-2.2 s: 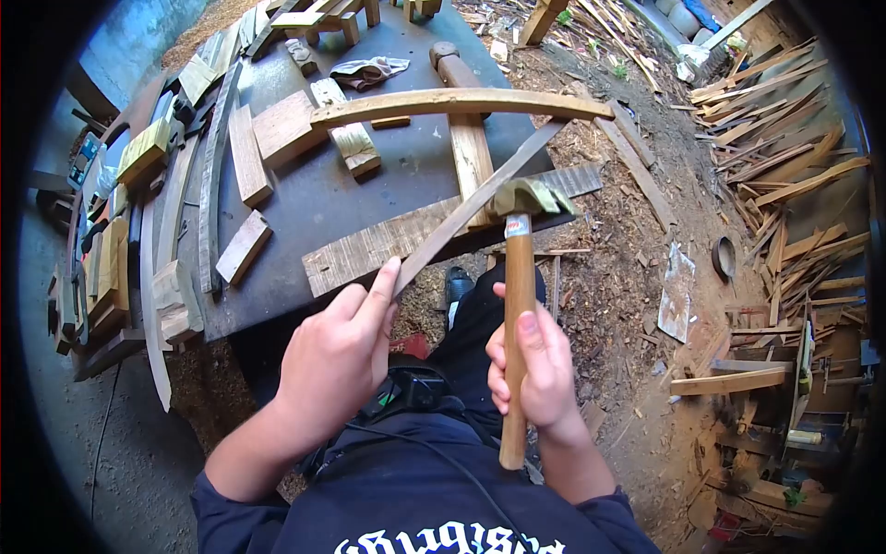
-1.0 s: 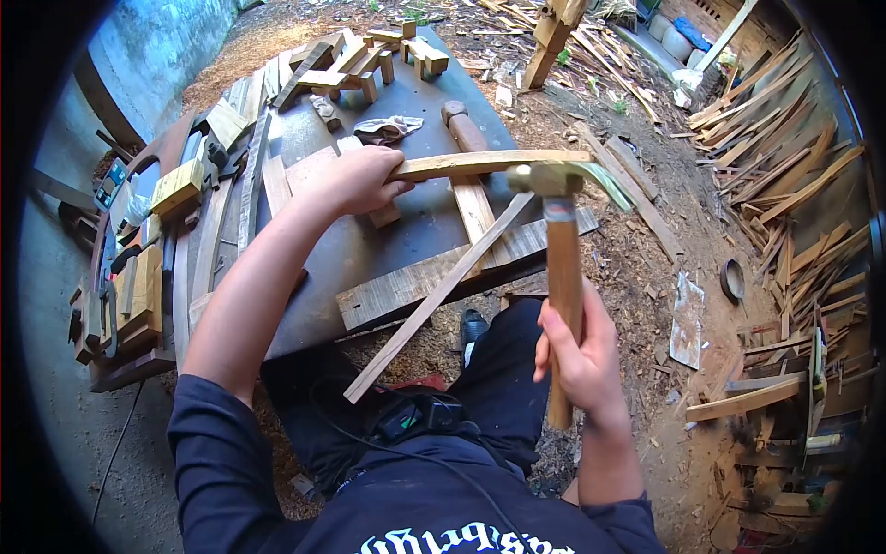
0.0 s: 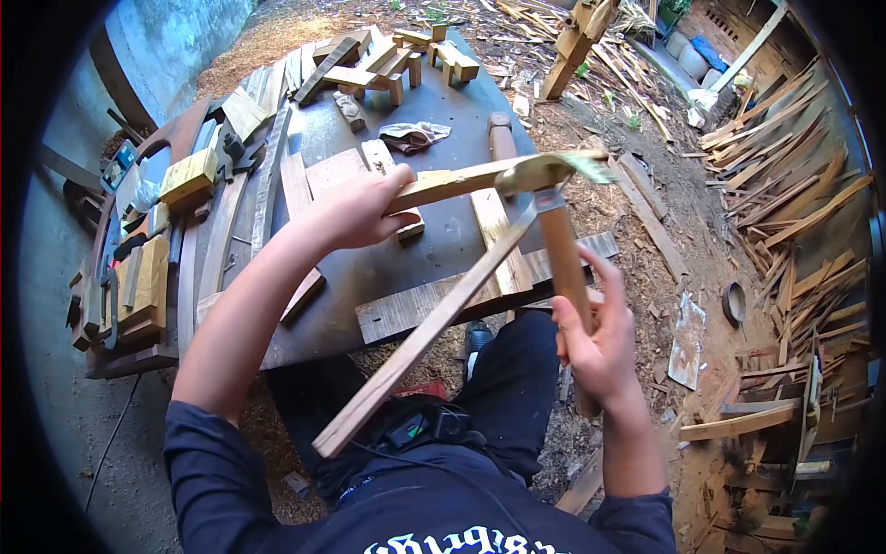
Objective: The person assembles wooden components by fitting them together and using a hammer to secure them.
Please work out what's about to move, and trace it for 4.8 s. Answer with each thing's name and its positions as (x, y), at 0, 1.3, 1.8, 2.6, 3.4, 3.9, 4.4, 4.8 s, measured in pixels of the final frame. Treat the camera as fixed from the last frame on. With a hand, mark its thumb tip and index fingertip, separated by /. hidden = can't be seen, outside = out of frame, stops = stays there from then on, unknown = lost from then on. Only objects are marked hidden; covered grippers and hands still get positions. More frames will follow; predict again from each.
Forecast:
claw hammer with wooden handle: (563, 260) (511, 363) (523, 335) (489, 373) (451, 305) (436, 321) (446, 324) (448, 327)
thick curved yellowish wood piece: (478, 177) (330, 129) (333, 103) (257, 220) (300, 80) (334, 114) (326, 121) (347, 127)
thin brown wooden strip: (440, 319) (203, 235) (220, 204) (169, 207) outside (264, 76) (250, 76) (264, 67)
left hand: (413, 217)/(398, 193) (394, 294)/(386, 257) (388, 321)/(371, 276) (265, 231)/(325, 216) outside/(349, 37) (385, 93)/(374, 111) (372, 64)/(360, 122) (393, 66)/(383, 124)
right hand: (560, 303)/(579, 251) (500, 398)/(522, 355) (507, 375)/(532, 340) (513, 389)/(521, 368) (445, 354)/(463, 349) (443, 364)/(455, 361) (438, 360)/(453, 364) (439, 357)/(452, 360)

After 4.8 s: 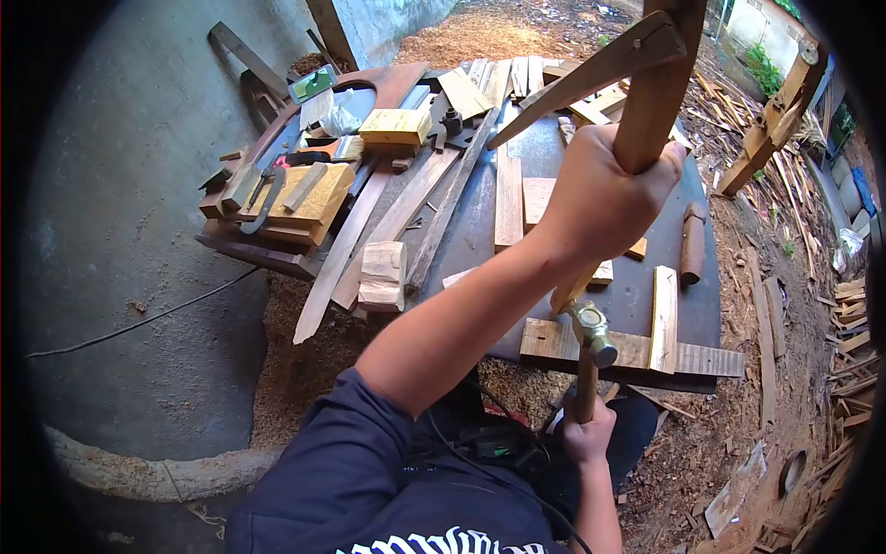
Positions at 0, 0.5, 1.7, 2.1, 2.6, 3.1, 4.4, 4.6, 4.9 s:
claw hammer with wooden handle: (587, 377) (586, 370) (627, 434) (598, 444) (590, 456) (575, 459) (587, 443) (587, 446) (584, 462)
thick curved yellowish wood piece: (626, 180) (635, 186) (629, 376) (573, 414) (528, 408) (467, 283) (154, 348) (183, 296) (236, 274)
thin brown wooden strip: (574, 86) (583, 96) (678, 141) (572, 223) (548, 273) (443, 143) (220, 179) (342, 266) (397, 299)
left hand: (684, 153)/(661, 197) (666, 116)/(658, 147) (664, 400)/(684, 370) (567, 437)/(601, 404) (537, 445)/(546, 414) (460, 295)/(473, 282) (139, 333)/(131, 276) (160, 315)/(194, 240) (213, 268)/(251, 227)
right hand: (566, 399)/(574, 406) (565, 400)/(570, 399) (576, 430)/(580, 443) (553, 443)/(560, 456) (545, 453)/(551, 466) (532, 452)/(540, 458) (592, 455)/(600, 451) (589, 455)/(599, 454) (583, 447)/(597, 459)

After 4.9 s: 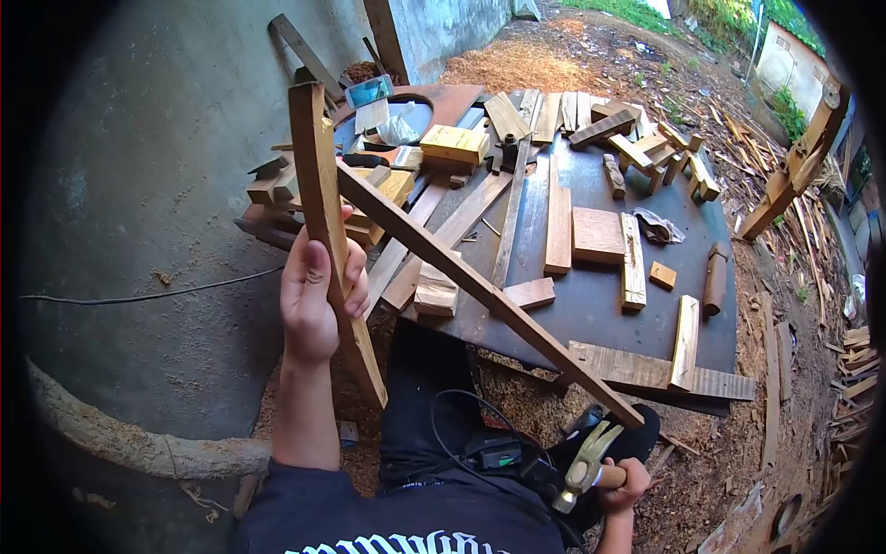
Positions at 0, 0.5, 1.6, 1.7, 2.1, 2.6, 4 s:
claw hammer with wooden handle: (604, 475) (607, 482) (569, 444) (573, 443) (579, 449) (726, 459) (729, 537)
thick curved yellowish wood piece: (327, 249) (378, 263) (386, 289) (383, 292) (390, 290) (485, 337) (696, 446)
thin brown wooden strip: (485, 294) (503, 319) (461, 323) (460, 325) (487, 333) (608, 378) (761, 460)
left hand: (307, 238)/(346, 208) (369, 266)/(400, 262) (414, 289)/(404, 311) (412, 293)/(403, 309) (419, 289)/(413, 306) (463, 343)/(494, 359) (741, 428)/(719, 436)
right hand: (605, 461)/(616, 472) (604, 460)/(619, 470) (576, 449)/(584, 446) (576, 447)/(584, 444) (596, 437)/(604, 444) (719, 460)/(724, 463) (702, 527)/(711, 522)

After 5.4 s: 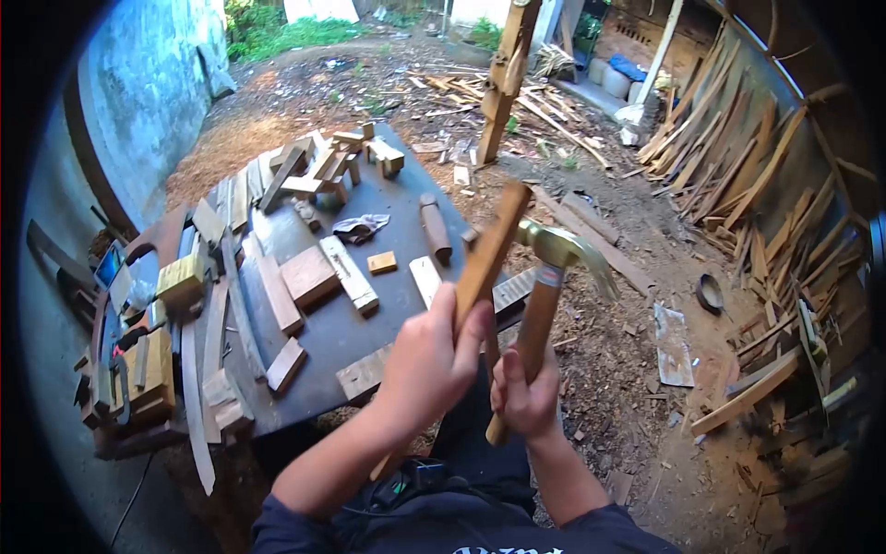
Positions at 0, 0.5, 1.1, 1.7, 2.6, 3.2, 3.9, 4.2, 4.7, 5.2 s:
claw hammer with wooden handle: (536, 321) (698, 323) (725, 324) (719, 316) (709, 301) (689, 279) (666, 305) (621, 330) (602, 322) (588, 313)
thick curved yellowish wood piece: (457, 319) (599, 401) (620, 425) (607, 433) (625, 388) (639, 372) (615, 390) (584, 375) (562, 369) (553, 360)
thin brown wooden strip: (490, 339) (616, 366) (618, 389) (673, 395) (576, 369) (569, 374) (544, 388) (524, 387) (522, 385) (513, 380)
left hand: (483, 309)/(463, 313) (588, 420)/(589, 383) (636, 419)/(617, 381) (658, 435)/(636, 391) (564, 399)/(555, 376) (557, 407)/(545, 384) (520, 413)/(513, 396) (501, 408)/(491, 391) (498, 404)/(495, 387) (496, 400)/(487, 392)
right hand: (509, 352)/(513, 346) (692, 371)/(667, 330) (693, 358)/(697, 324) (703, 368)/(716, 329) (635, 362)/(666, 312) (632, 345)/(649, 306) (616, 359)/(625, 326) (579, 378)/(604, 331) (544, 381)/(577, 332) (537, 369)/(565, 328)

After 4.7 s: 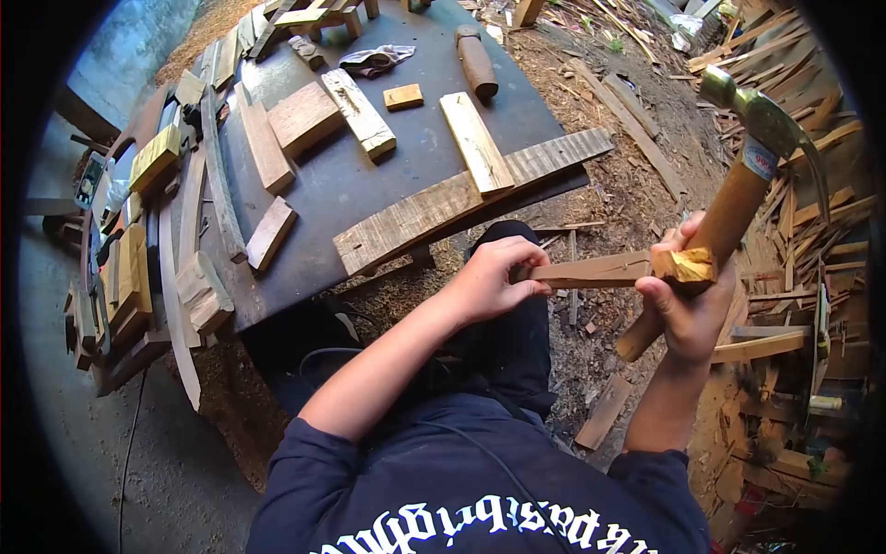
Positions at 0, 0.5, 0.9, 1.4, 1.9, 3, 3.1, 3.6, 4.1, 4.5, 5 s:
claw hammer with wooden handle: (723, 224) (698, 204) (687, 211) (665, 260) (744, 266) (704, 227) (703, 219) (702, 183) (689, 173) (683, 175) (677, 161)
thick curved yellowish wood piece: (658, 271) (644, 253) (631, 259) (633, 281) (679, 305) (645, 283) (651, 275) (647, 246) (631, 237) (630, 235) (625, 232)
thin brown wooden strip: (574, 273) (562, 264) (556, 266) (569, 278) (600, 283) (583, 269) (584, 265) (587, 251) (581, 243) (578, 245) (571, 243)
left hand: (542, 291)/(541, 269) (538, 285)/(528, 274) (533, 289)/(521, 276) (535, 294)/(535, 272) (555, 297)/(555, 280) (538, 298)/(541, 278) (539, 297)/(543, 278) (542, 279)/(542, 266) (542, 281)/(540, 262) stops
right hand: (635, 283)/(682, 226) (622, 262)/(661, 214) (619, 268)/(652, 225) (633, 286)/(647, 254) (694, 291)/(717, 273) (662, 269)/(669, 254) (662, 266)/(669, 253) (666, 232)/(669, 209) (651, 224)/(659, 192) (653, 219)/(658, 178) (654, 215)/(658, 167)

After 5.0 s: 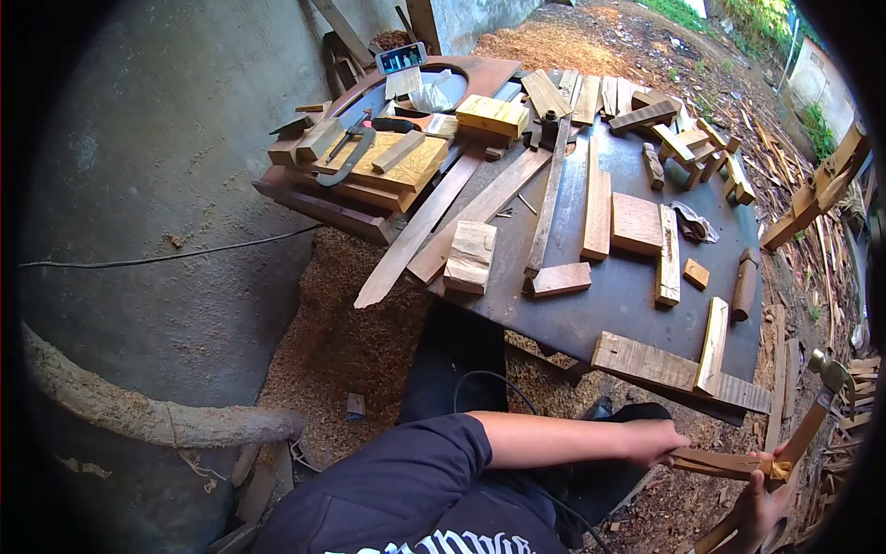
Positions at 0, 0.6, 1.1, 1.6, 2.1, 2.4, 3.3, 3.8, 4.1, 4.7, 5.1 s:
claw hammer with wooden handle: (795, 449) (794, 449) (795, 456) (798, 462) (788, 485) hidden (785, 390) (726, 415) (623, 392) (620, 382) (624, 373)
thick curved yellowish wood piece: (741, 472) (740, 473) (764, 470) (767, 473) (746, 474) (716, 507) (692, 338) (687, 300) stops
thin brown wooden strip: (703, 457) (704, 455) (697, 452) (712, 427) (707, 416) (707, 399) (498, 346) (464, 347) stops
left hand: (669, 464)/(673, 454) (673, 463)/(666, 455) (680, 463)/(668, 441) (686, 434)/(670, 432) (695, 438)/(688, 420) (695, 433)/(683, 395) (569, 362)/(564, 341) (519, 352)/(518, 328) (509, 346)/(505, 326) stops
right hand: (760, 474)/(783, 446) (762, 475)/(784, 447) (754, 473)/(778, 454) (767, 472)/(784, 458) (763, 498)/(781, 477) unknown

